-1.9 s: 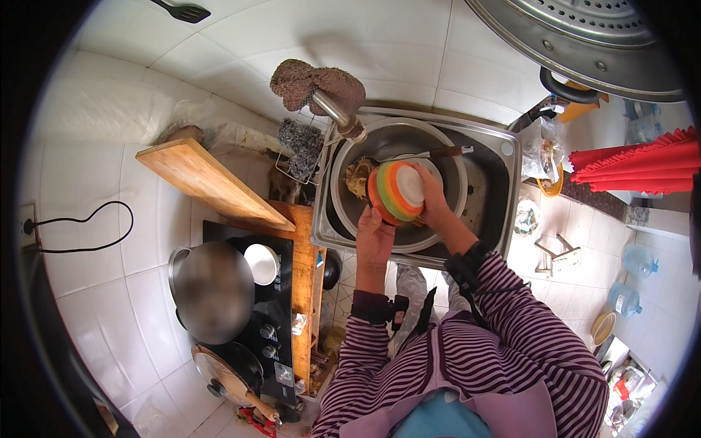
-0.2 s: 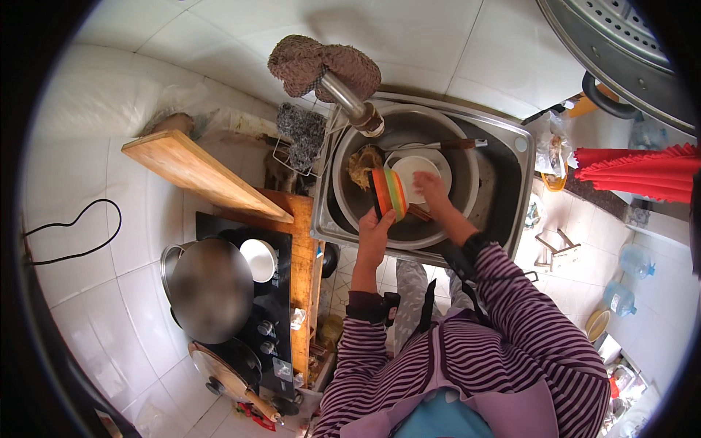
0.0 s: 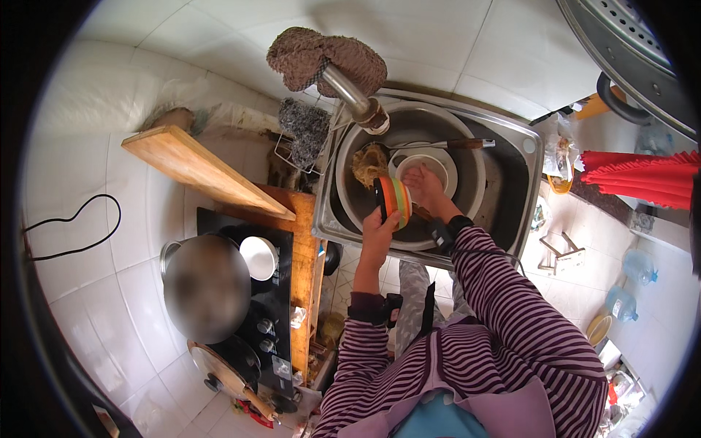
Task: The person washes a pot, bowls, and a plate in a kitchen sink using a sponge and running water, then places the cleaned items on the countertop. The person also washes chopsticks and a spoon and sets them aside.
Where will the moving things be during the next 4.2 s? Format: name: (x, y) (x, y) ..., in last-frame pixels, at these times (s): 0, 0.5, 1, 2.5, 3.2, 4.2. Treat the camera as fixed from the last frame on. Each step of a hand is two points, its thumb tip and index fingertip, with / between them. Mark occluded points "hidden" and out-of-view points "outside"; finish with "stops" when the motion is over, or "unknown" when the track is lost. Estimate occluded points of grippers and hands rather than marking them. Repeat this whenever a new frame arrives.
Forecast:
orange and green striped bowl: (392, 201) (413, 209) (432, 204) (383, 243) (271, 308) (266, 313)
left hand: (397, 212)/(400, 208) (425, 216)/(427, 210) (438, 232)/(443, 222) (381, 242)/(377, 228) (287, 306)/(294, 298) (303, 302)/(315, 295)
right hand: (420, 162)/(408, 168) (410, 182)/(400, 182) (451, 166)/(438, 165) (414, 224)/(399, 200) (387, 216)/(385, 202) (442, 170)/(453, 168)

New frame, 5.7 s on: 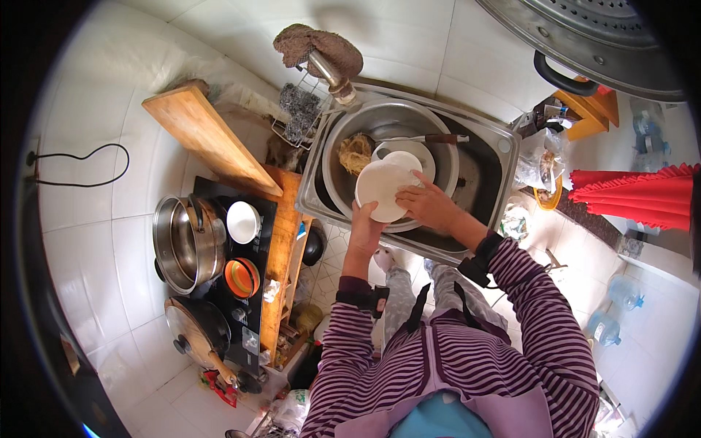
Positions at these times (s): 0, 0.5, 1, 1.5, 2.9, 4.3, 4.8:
white bowl with a teal motif: (384, 191) (378, 188) (373, 190) (378, 191) (350, 168) (374, 173) (378, 185)
left hand: (373, 202)/(379, 191) (367, 204)/(375, 193) (367, 204)/(377, 191) (359, 197)/(375, 189) (350, 191)/(355, 164) (378, 205)/(364, 174) (371, 206)/(364, 180)
right hand: (402, 217)/(392, 210) (390, 221)/(383, 214) (388, 222)/(380, 214) (394, 232)/(383, 222) (385, 186)/(392, 136) (382, 144)/(388, 129) (406, 205)/(397, 195)

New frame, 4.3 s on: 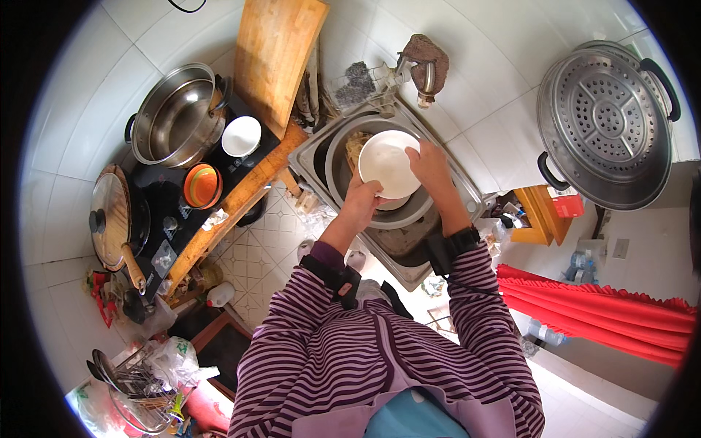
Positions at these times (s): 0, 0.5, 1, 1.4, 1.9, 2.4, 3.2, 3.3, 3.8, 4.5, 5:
white bowl with a teal motif: (390, 164) (377, 178) (366, 183) (370, 184) (364, 183) (369, 182) (361, 180) (361, 175) (365, 174) (394, 177) (379, 199)
left hand: (382, 188)/(380, 161) (361, 190)/(364, 169) (356, 193)/(351, 178) (357, 188)/(352, 177) (357, 186)/(351, 175) (360, 178)/(351, 167) (347, 166)/(356, 166) (347, 167)/(353, 166) (358, 172)/(363, 170) (373, 182)/(381, 177) (370, 192)/(376, 190)
right hand: (405, 149)/(414, 143) (387, 205)/(386, 193) (363, 216)/(360, 207) (357, 209)/(359, 204) (357, 205)/(359, 200) (354, 201)/(354, 197) (385, 183)/(374, 182) (383, 185)/(376, 185) (380, 170)/(368, 169) (398, 180)/(396, 167) (370, 178)/(374, 187)

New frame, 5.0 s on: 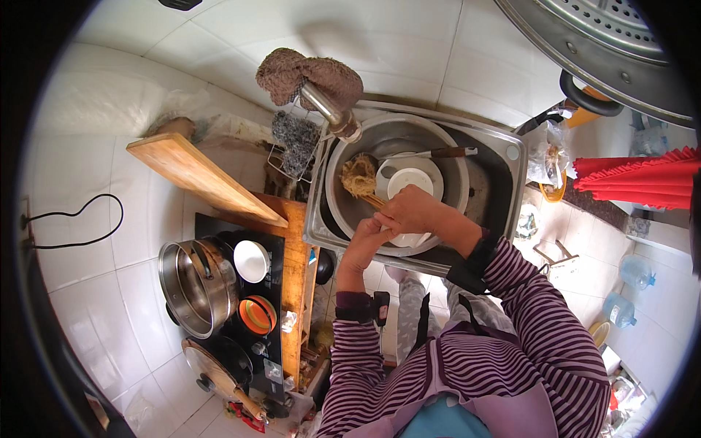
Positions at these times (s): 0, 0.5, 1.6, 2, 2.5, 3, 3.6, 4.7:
white bowl with a teal motif: (407, 228) (383, 214) (395, 194) (385, 199) (378, 208) (381, 206) (387, 207) (262, 337)
left hand: (394, 228)/(399, 218) (369, 224)/(377, 215) (366, 213)/(378, 193) (363, 218)/(375, 196) (359, 225)/(368, 210) (366, 228)/(376, 215) (357, 224)/(370, 201) (290, 344)/(286, 345)
right hand: (383, 215)/(395, 217) (413, 178)/(410, 183) (417, 172)/(404, 162) (393, 190)/(401, 168) (402, 189)/(396, 175) (391, 188)/(392, 168) (430, 174)/(424, 165) (271, 296)/(278, 275)

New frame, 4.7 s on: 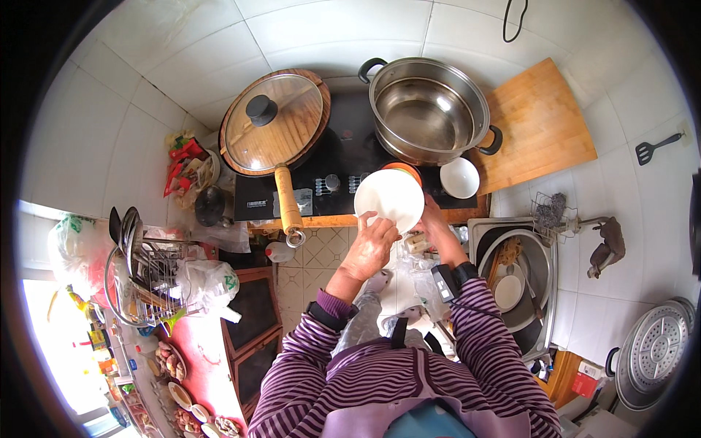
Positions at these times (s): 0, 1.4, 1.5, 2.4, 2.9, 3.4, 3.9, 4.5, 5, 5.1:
orange and green striped bowl: (404, 175) (599, 321) (599, 322) (597, 318) (581, 316) (458, 297) (213, 355) (203, 361) hidden hidden
white bowl with a teal motif: (389, 201) (567, 311) (567, 312) (567, 316) (538, 328) (320, 375) (172, 399) (179, 398) (188, 369) (190, 367)
left hand: (394, 238)/(394, 235) (527, 278)/(537, 276) (526, 278)/(537, 276) (524, 280)/(535, 277) (509, 293)/(524, 285) (369, 334)/(374, 324) (217, 381)/(212, 381) (217, 384)/(214, 385) (227, 359)/(223, 356) (228, 358)/(224, 354)
right hand: (413, 197)/(419, 194) (593, 330)/(611, 325) (593, 330)/(611, 326) (587, 328)/(608, 321) (580, 323)/(597, 316) (469, 297)/(468, 289) (243, 333)/(239, 326) (226, 347)/(226, 341) (251, 330)/(254, 321) (270, 323)/(272, 313)

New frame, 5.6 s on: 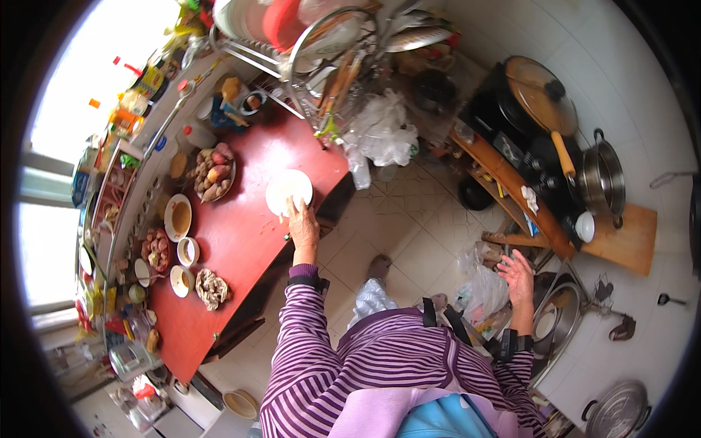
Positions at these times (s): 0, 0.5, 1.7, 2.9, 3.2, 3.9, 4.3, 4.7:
white bowl with a teal motif: (289, 193) (347, 216) hidden hidden hidden hidden hidden hidden
white ceramic bowl: (547, 329) (547, 329) (548, 327) (579, 328) stops
left hand: (310, 212)/(304, 202) (456, 228)/(465, 210) (548, 307)/(546, 296) (562, 317)/(558, 317) (559, 317)/(556, 319) (556, 313)/(554, 312) (556, 310)/(555, 309) (561, 312)/(559, 307)
right hand: (517, 259)/(514, 250) (527, 329)/(528, 327) (526, 328)/(526, 324) (549, 329)/(551, 328) (551, 329)/(553, 327) (551, 324)/(553, 322) stops

